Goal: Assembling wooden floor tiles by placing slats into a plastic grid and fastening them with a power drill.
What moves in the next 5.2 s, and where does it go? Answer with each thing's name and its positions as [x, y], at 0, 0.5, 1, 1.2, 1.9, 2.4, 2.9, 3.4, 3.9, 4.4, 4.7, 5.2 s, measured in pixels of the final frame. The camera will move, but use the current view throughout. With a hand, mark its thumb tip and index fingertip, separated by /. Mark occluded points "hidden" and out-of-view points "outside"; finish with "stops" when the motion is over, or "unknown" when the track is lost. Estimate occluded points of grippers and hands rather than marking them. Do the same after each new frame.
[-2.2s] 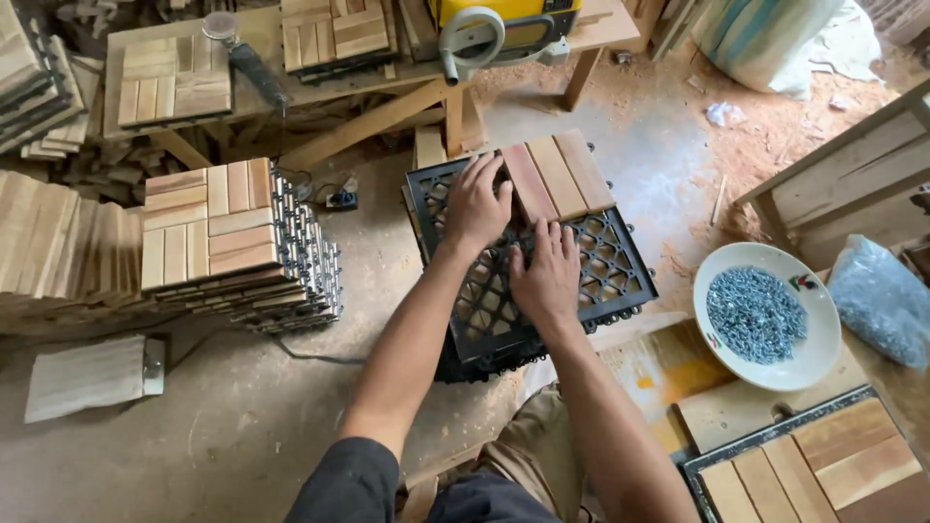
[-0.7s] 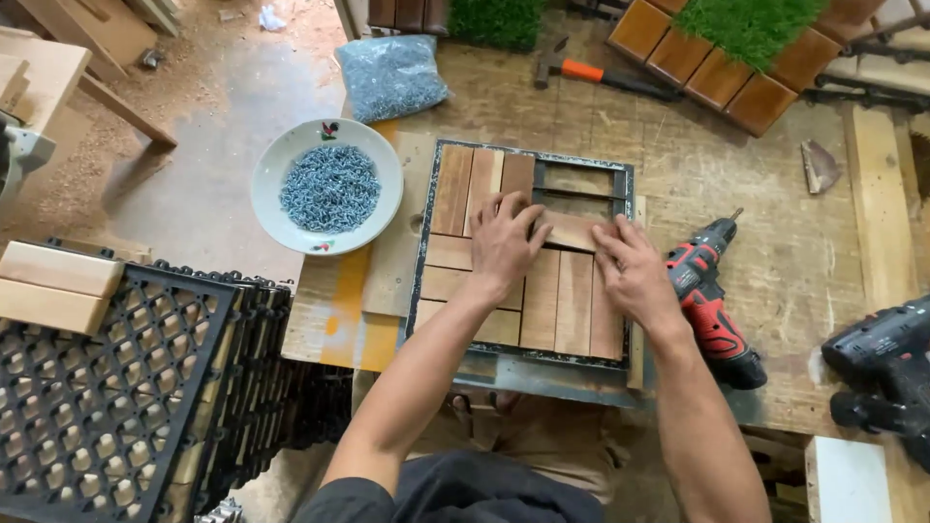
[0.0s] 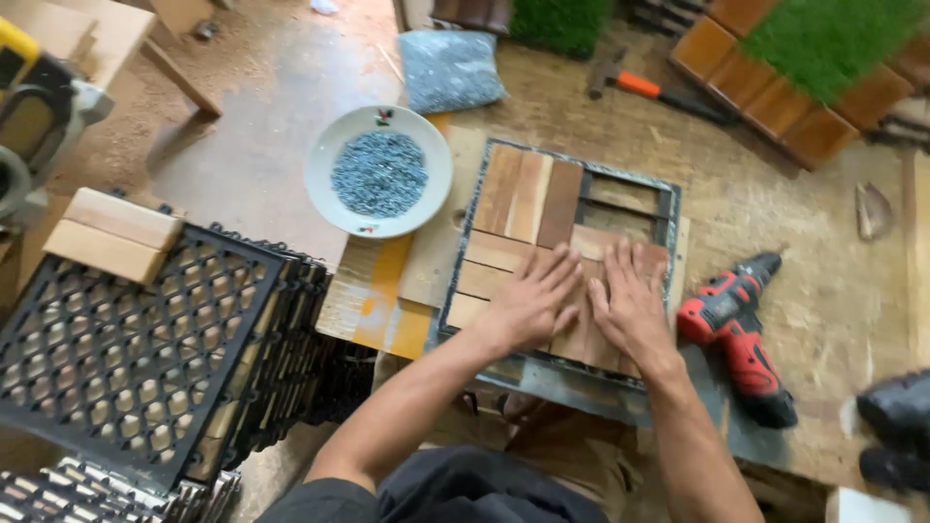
tan wooden slat: [102, 251] [102, 251] [139, 252] [120, 258] [626, 214] stops
pale wooden slat: [124, 219] [124, 219] [124, 219] [124, 219] [124, 219] [124, 219] [124, 219] [112, 208] [193, 242] [464, 229] [624, 191] [633, 188]
left hand: [578, 307]/[582, 263] [110, 264]/[87, 250] [126, 264]/[116, 239] [123, 283]/[107, 236] [596, 214]/[581, 184] [609, 230]/[601, 195] [480, 280]/[477, 265] [107, 226]/[62, 200] [109, 247]/[95, 208] [441, 232]/[426, 214] [605, 196]/[593, 167] [622, 198]/[611, 170]
right hand: [584, 281]/[602, 244] [234, 278]/[219, 248] [152, 282]/[159, 245] [144, 275]/[147, 252] [658, 213]/[681, 210] [620, 235]/[644, 222] [475, 222]/[486, 193] [157, 260]/[147, 222] [223, 196]/[222, 190] [523, 214]/[520, 206] [656, 208]/[677, 183] [628, 214]/[659, 193]

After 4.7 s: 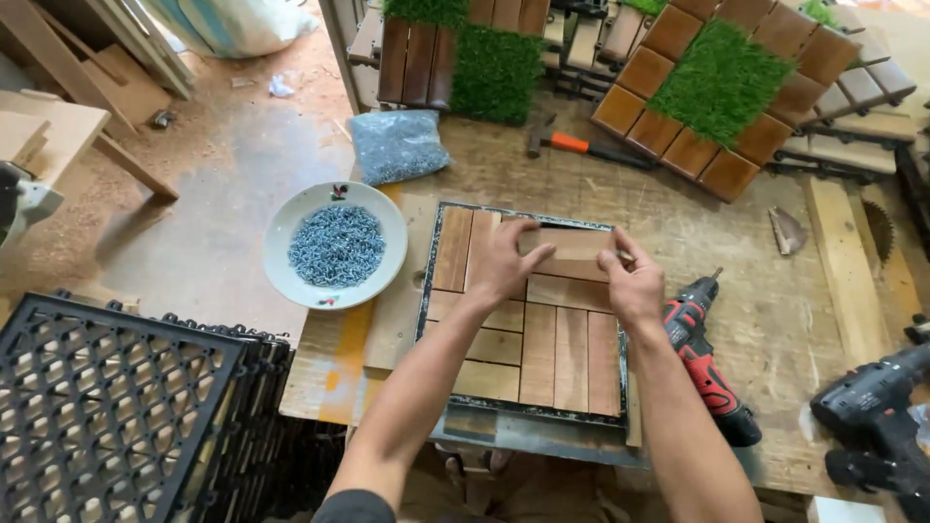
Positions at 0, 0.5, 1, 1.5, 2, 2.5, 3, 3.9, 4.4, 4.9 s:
black plastic grid: [102, 421] [102, 421] [102, 421] [85, 440] [46, 420] [415, 146] [534, 272] [527, 307] stops
left hand: [549, 249]/[535, 224] [565, 249]/[552, 224] [530, 359]/[515, 311] outside outside [440, 363]/[376, 270] [457, 302]/[461, 285] [454, 307]/[431, 284] [439, 293]/[431, 283] [435, 293]/[430, 289]
right hand: [597, 255]/[612, 231] [574, 263]/[599, 241] [519, 309]/[545, 273] [225, 383]/[215, 339] [234, 365]/[229, 310] [469, 313]/[476, 296] [688, 382]/[704, 344] [626, 398]/[635, 371] [625, 390]/[632, 361] [621, 389]/[608, 364]

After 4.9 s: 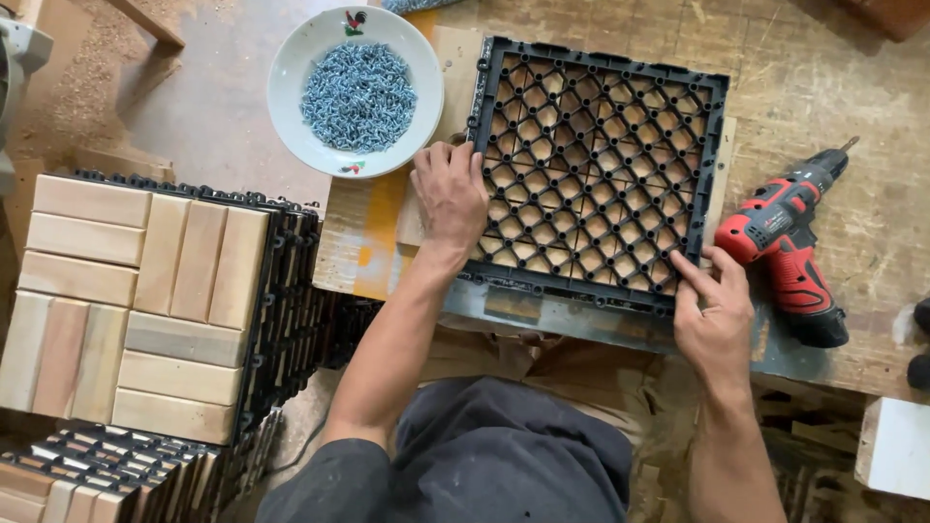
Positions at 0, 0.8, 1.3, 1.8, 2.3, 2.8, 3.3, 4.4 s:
black plastic grid: [593, 174] [594, 166] [593, 173] [565, 189] stops
red and black cordless drill: [782, 235] [782, 235] [782, 235] [781, 220] [789, 211] [637, 227] [517, 252] [641, 329]
small silver screw: hidden hidden hidden hidden hidden [305, 94] [392, 138] [504, 204]
left hand: [475, 155]/[470, 150] [595, 132]/[549, 63] [600, 137]/[551, 60] [440, 125]/[431, 108] [342, 105]/[347, 108] [316, 92]/[309, 83] [359, 118]/[380, 128] [478, 197]/[491, 187]
right hand: [687, 278]/[678, 249] [586, 161]/[631, 109] [644, 113]/[696, 68] [761, 264]/[808, 191] [755, 248]/[843, 173] [601, 251]/[616, 214] [492, 278]/[492, 272] [598, 347]/[646, 264]

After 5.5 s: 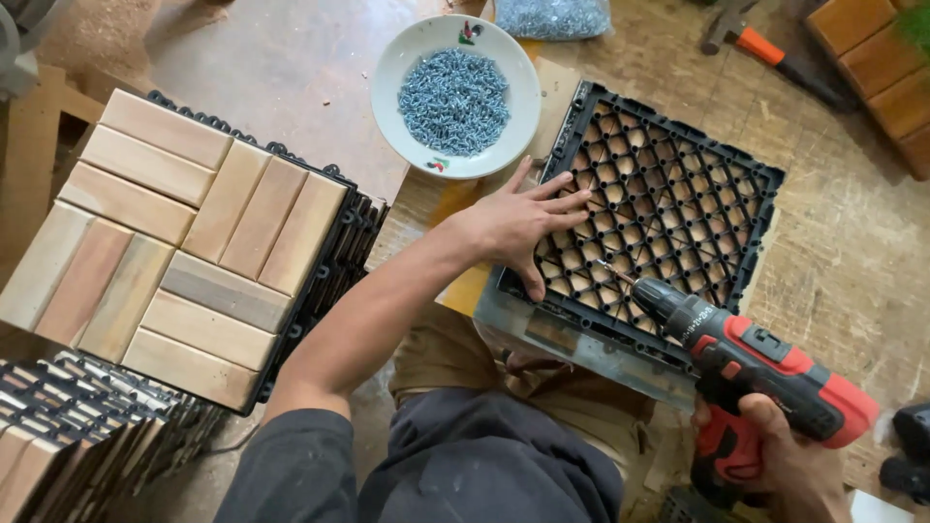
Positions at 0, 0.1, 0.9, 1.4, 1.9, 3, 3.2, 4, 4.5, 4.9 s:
black plastic grid: [644, 225] [644, 224] [645, 226] [653, 230] [647, 228] [672, 176] [670, 172] [667, 170] [667, 178] [667, 178]
square metal jig frame with slats: [641, 228] [641, 228] [641, 228] [650, 233] [644, 231] [669, 179] stops
red and black cordless drill: [763, 375] [759, 364] [713, 357] [780, 382] [788, 368] [740, 253] [725, 236] [665, 201] [771, 254] [806, 349]
small silver screw: [599, 263] [591, 271] [547, 297] [593, 287] [601, 265] [576, 227] [566, 226] hidden hidden hidden
left hand: [545, 304]/[597, 209] [537, 304]/[590, 213] [527, 314]/[588, 216] [540, 317]/[587, 228] [554, 322]/[577, 235] [577, 259]/[597, 177] [575, 262]/[597, 178] [574, 265]/[595, 179] [551, 175]/[559, 151] [462, 97]/[458, 97]
right hand: [746, 392]/[734, 361] [743, 378]/[748, 353] [675, 375]/[689, 382] [743, 400]/[737, 386] [752, 379]/[754, 364] [699, 267]/[701, 245] [677, 253]/[678, 231] [617, 249]/[606, 185] [722, 295]/[717, 221] [770, 361]/[770, 344]

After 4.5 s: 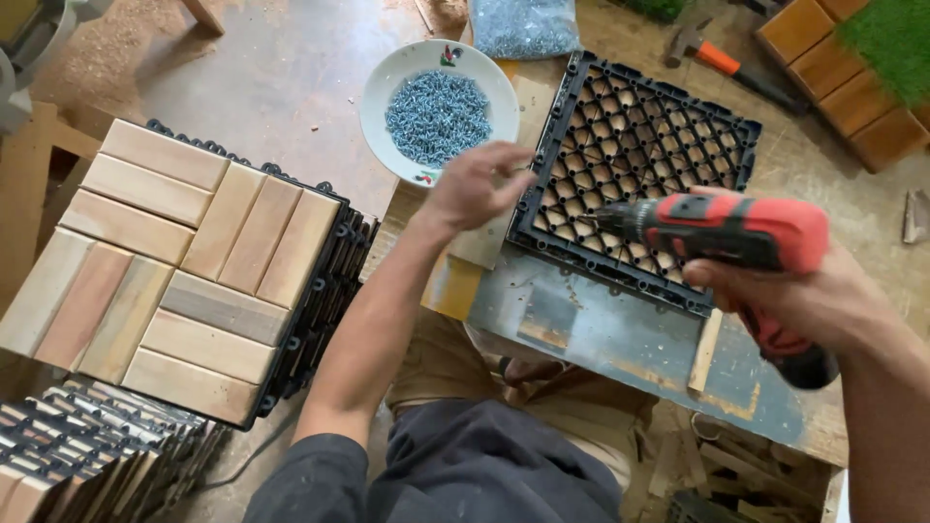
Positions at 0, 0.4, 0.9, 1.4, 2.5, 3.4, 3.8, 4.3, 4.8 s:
red and black cordless drill: [729, 240] [773, 327] [739, 332] [739, 341] [719, 231] [754, 291] [714, 299] [737, 335] [784, 383]
small silver screw: hidden hidden [588, 215] [609, 238] hidden hidden hidden hidden hidden
small silver screw: hidden hidden hidden hidden hidden hidden hidden [597, 216] [657, 252]
left hand: [530, 184]/[536, 162] [444, 119]/[440, 118] [571, 198]/[572, 191] [605, 228]/[610, 235] [597, 278]/[601, 193] [445, 141]/[437, 137] [441, 134]/[439, 122] [585, 209]/[591, 210] [649, 245]/[657, 252]
right hand: [690, 279]/[681, 215] [743, 340]/[743, 326] [707, 341]/[695, 324] [703, 356]/[714, 330] [669, 271]/[666, 244] [713, 306]/[722, 323] [683, 308]/[682, 293] [710, 347]/[688, 335] [741, 399]/[781, 332]

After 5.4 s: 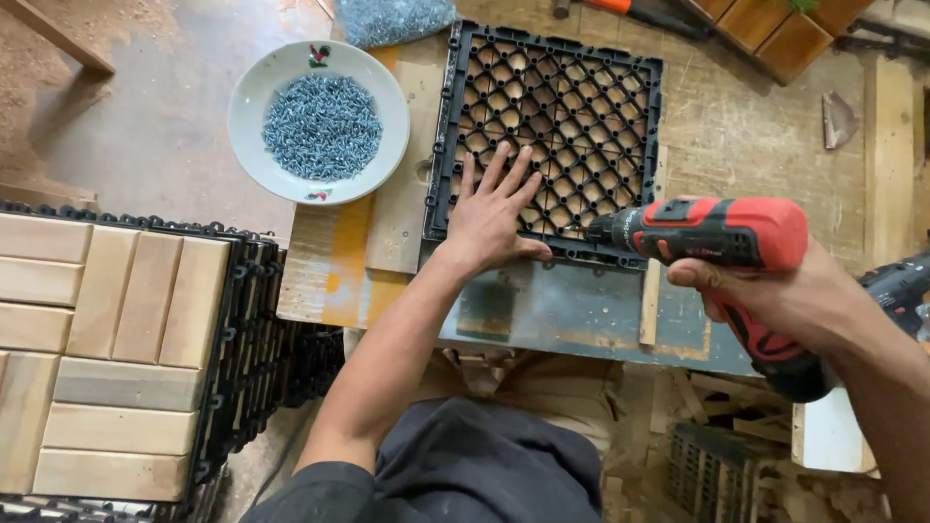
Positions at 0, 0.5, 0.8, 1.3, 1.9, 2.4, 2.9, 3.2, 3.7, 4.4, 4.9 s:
red and black cordless drill: [715, 243] [659, 201] [643, 201] [747, 261] [732, 292] [757, 323] [765, 343] [758, 343] [756, 268] [688, 205] [684, 227]
small silver screw: [565, 228] [548, 219] hidden hidden hidden hidden hidden hidden hidden hidden hidden
left hand: [558, 257]/[542, 171] [556, 258]/[541, 171] [553, 259]/[540, 172] [347, 143]/[331, 125] [338, 146]/[325, 138] [325, 131]/[324, 126] [578, 221]/[585, 219] [591, 226]/[602, 232] [589, 248]/[575, 162] [581, 257]/[568, 170] [513, 171]/[508, 144]
right hand: [669, 272]/[671, 264] [615, 245]/[628, 231] [608, 256]/[588, 209] [695, 285]/[694, 209] [700, 308]/[699, 298] [727, 336]/[718, 320] [754, 366]/[703, 347] [736, 360]/[706, 341] [710, 297]/[714, 254] [639, 249]/[640, 221] [647, 276]/[634, 201]

